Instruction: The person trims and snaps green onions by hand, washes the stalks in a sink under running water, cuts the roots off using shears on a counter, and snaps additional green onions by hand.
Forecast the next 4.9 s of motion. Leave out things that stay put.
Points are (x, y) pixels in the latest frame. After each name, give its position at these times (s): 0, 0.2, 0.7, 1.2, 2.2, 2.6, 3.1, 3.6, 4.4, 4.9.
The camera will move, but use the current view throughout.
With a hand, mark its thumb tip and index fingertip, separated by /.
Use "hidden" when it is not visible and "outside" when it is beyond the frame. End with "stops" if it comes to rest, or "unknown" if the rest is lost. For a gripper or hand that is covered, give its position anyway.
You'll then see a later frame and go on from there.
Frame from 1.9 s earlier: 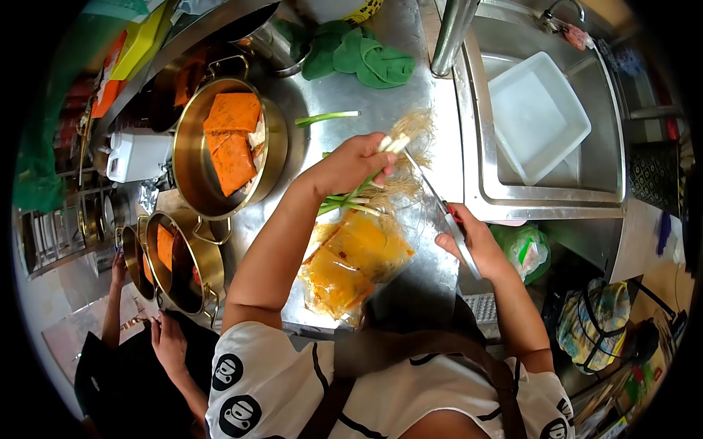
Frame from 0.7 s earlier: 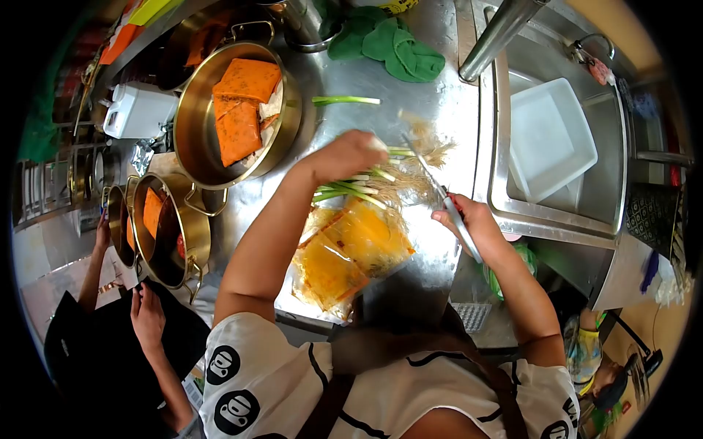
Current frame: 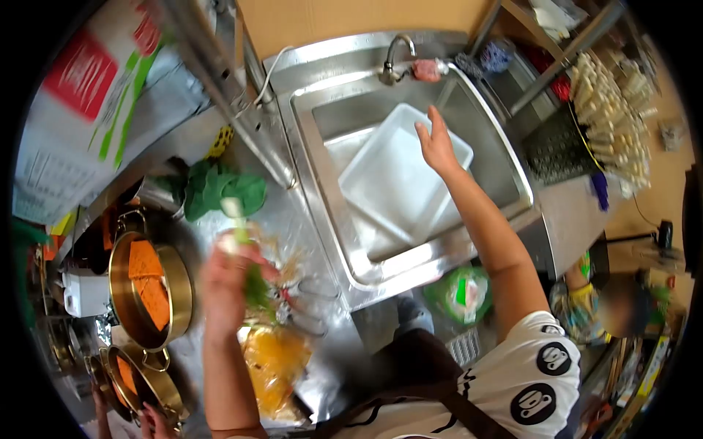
small bunch of green onions: (246, 258) (391, 162) (406, 114) (403, 117) (415, 135) (399, 133) (410, 136) (399, 156) (225, 371) (208, 400)
metal faucet handle: (400, 76) (385, 78) (389, 88) (389, 88) (389, 88) (389, 88) (391, 87) (394, 78) stops
left hand: (251, 243)/(255, 234) (381, 160)/(379, 149) (399, 103)/(406, 106) (392, 113)/(403, 121) (401, 132)/(403, 140) (393, 129)/(396, 132) (414, 138)/(410, 138) (406, 158)/(390, 152) (248, 365)/(236, 349) (213, 396)/(199, 391)
right hand: (415, 125)/(428, 109) (389, 83)/(390, 73) (405, 108)/(396, 107) (392, 123)/(388, 123) (409, 136)/(410, 145) (426, 150)/(423, 159) (395, 93)/(401, 81) (404, 136)/(399, 135) (299, 276)/(295, 258) (300, 340)/(296, 324)

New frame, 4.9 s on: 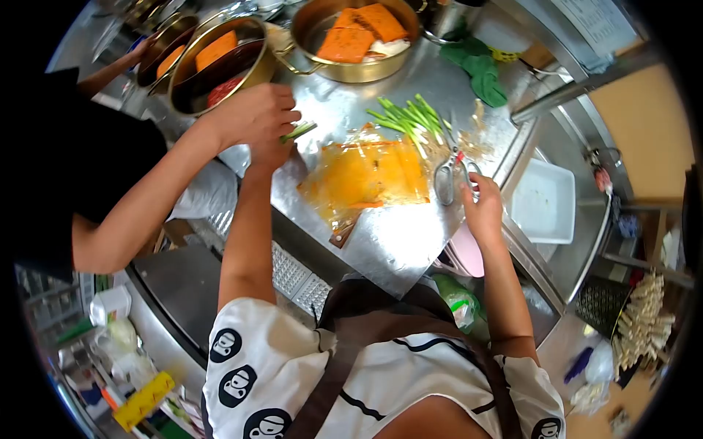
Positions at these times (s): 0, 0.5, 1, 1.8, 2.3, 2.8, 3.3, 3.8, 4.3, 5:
kitchen shears with grey and red handles: (456, 157) (455, 150) (495, 151) (489, 146) (507, 145) (518, 155) (488, 140) (486, 133) stops
bunch of green onions: (417, 119) (417, 119) (429, 128) (454, 157) (452, 155) (427, 149) (468, 158) (470, 154) (471, 160) (465, 155)
left hand: (289, 140)/(286, 122) (408, 130)/(422, 114) (413, 120)/(432, 111) (464, 165)/(450, 156) (458, 166)/(444, 156) (443, 144)/(437, 140) (479, 156)/(478, 147) (479, 151)/(480, 144) (471, 141)/(473, 143) (470, 141)/(468, 137)
right hand: (464, 187)/(471, 177) (458, 174)/(469, 155) (491, 172)/(505, 152) (495, 159)/(509, 138) (506, 150)/(511, 135) (510, 171)/(529, 138) (488, 136)/(487, 131) (486, 130)/(483, 123) (482, 136)/(476, 124) (482, 136)/(479, 126)

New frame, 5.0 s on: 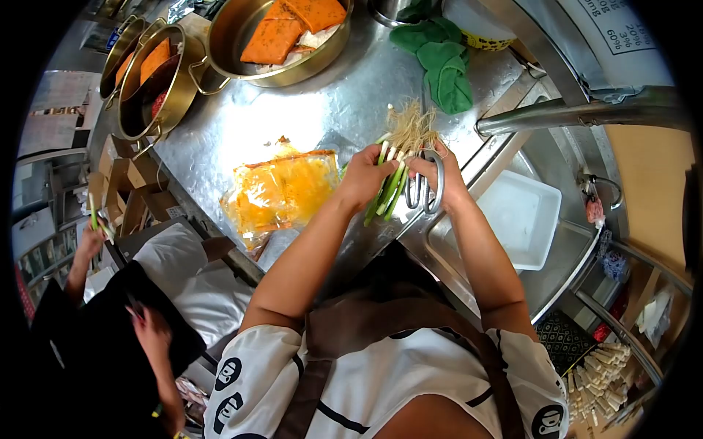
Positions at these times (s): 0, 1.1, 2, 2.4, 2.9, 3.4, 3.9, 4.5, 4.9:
kitchen shears with grey and red handles: (425, 151) (431, 153) (456, 181) (447, 186) (451, 180) (450, 178) (452, 179) (451, 180) (449, 170)
bunch of green onions: (389, 179) (393, 184) (370, 175) (386, 180) (383, 178) (385, 177) (382, 170) (386, 174) (386, 174)
left hand: (396, 163)/(398, 156) (407, 166)/(413, 160) (380, 155)/(386, 158) (404, 166)/(412, 165) (400, 162)/(408, 163) (402, 158)/(411, 161) (398, 152)/(406, 153) (405, 159)/(413, 159) (411, 161)/(419, 166)
right hand: (409, 161)/(411, 145) (408, 157)/(411, 145) (450, 206)/(446, 183) (440, 206)/(440, 187) (446, 196)/(445, 185) (445, 191)/(443, 178) (450, 194)/(450, 178) (446, 193)/(442, 175) (441, 181)/(445, 172)

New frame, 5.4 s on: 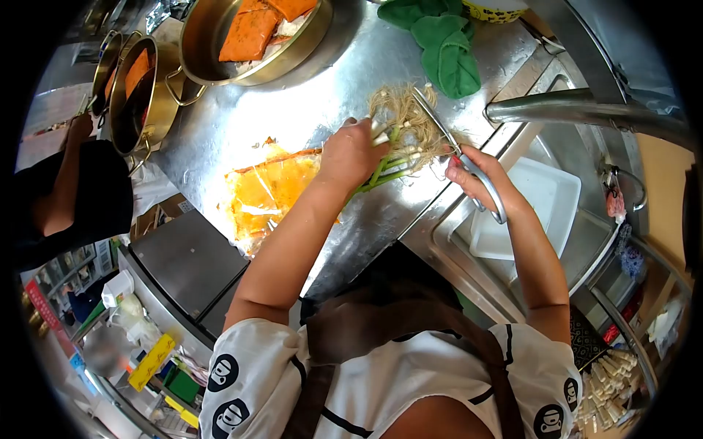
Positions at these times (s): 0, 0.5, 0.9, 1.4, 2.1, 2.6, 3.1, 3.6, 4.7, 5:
kitchen shears with grey and red handles: (458, 155) (461, 165) (461, 168) (452, 170) (461, 165) (458, 164) (454, 164) (463, 157) (467, 185) (471, 189)
bunch of green onions: (368, 151) (353, 122) (366, 133) (354, 136) (354, 137) (359, 142) (353, 141) (327, 101) (295, 109) (295, 109)
left hand: (385, 145)/(366, 135) (379, 120)/(363, 119) (393, 130)/(380, 120) (393, 132)/(388, 128) (400, 125)/(395, 128) (407, 136)/(399, 129) (401, 134)/(397, 127) (313, 62)/(324, 69) (383, 156)/(375, 151) (383, 145)/(374, 138)
right hand: (448, 172)/(446, 152) (447, 183)/(455, 174) (446, 190)/(458, 184) (436, 193)/(444, 166) (450, 182)/(459, 172) (448, 178)/(459, 167) (447, 177)/(454, 167) (450, 172)/(451, 158) (454, 200)/(460, 185) (457, 208)/(463, 187)

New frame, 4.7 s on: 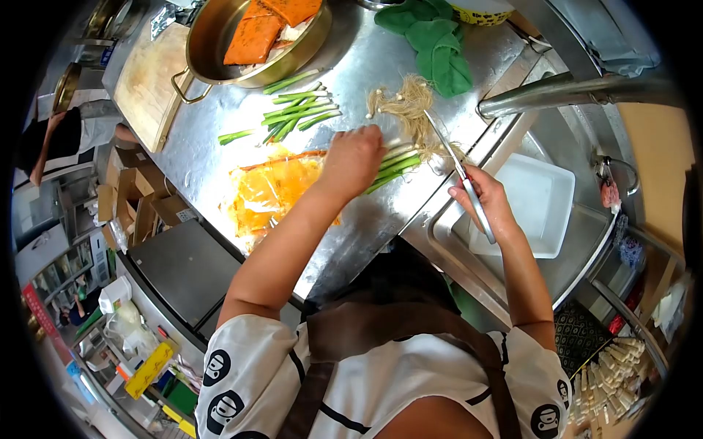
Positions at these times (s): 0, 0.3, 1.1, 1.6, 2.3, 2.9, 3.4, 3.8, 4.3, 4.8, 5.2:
kitchen shears with grey and red handles: (464, 177) (468, 181) (424, 102) (432, 114) (432, 114) (432, 114) (432, 114) (432, 114) (432, 114) (430, 114) (425, 116)
bunch of green onions: (390, 165) (386, 163) (319, 130) (370, 153) (384, 174) (379, 179) (377, 182) (386, 194) (380, 196) (368, 180) (372, 184)
left hand: (383, 150)/(375, 146) (382, 141)/(373, 134) (324, 133)/(325, 131) (366, 156)/(356, 150) (388, 171)/(395, 163) (387, 175)/(390, 164) (380, 186)/(383, 171) (385, 189)/(396, 178) (390, 188)/(398, 174) (372, 178)/(382, 160) (373, 180)/(389, 166)
right hand: (453, 190)/(458, 176) (455, 198)/(460, 178) (425, 144)/(417, 118) (396, 179)/(389, 171) (398, 149)/(397, 151) (434, 147)/(445, 128) (387, 159)/(395, 170) (399, 149)/(403, 161) (419, 148)/(421, 142) (437, 140)/(442, 120) (376, 145)/(378, 152)

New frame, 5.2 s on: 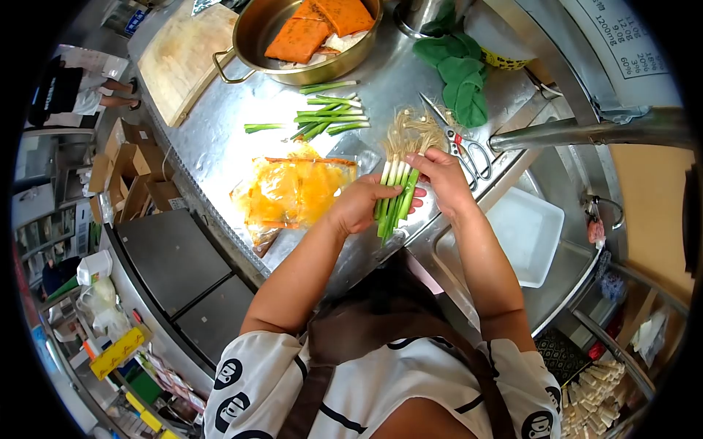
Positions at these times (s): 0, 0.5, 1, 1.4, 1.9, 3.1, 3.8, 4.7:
kitchen shears with grey and red handles: (454, 138) (454, 138) (454, 140) (464, 145) (432, 130) (451, 172) (440, 146) hidden
bunch of green onions: (395, 192) (399, 195) (389, 192) (385, 182) (398, 184) (388, 174) (349, 120) hidden
left hand: (401, 187)/(414, 178) (405, 191)/(420, 189) (398, 182)/(410, 181) (394, 171)/(406, 165) (408, 172)/(416, 172) (406, 167)/(417, 170) (364, 131)/(359, 124) (238, 334)/(245, 319)
right hand: (407, 157)/(406, 164) (401, 158)/(400, 162) (460, 166)/(467, 144) (452, 169)/(460, 146) (421, 154)/(430, 133) (448, 196)/(450, 177) (441, 162)/(450, 133) (256, 279)/(266, 267)

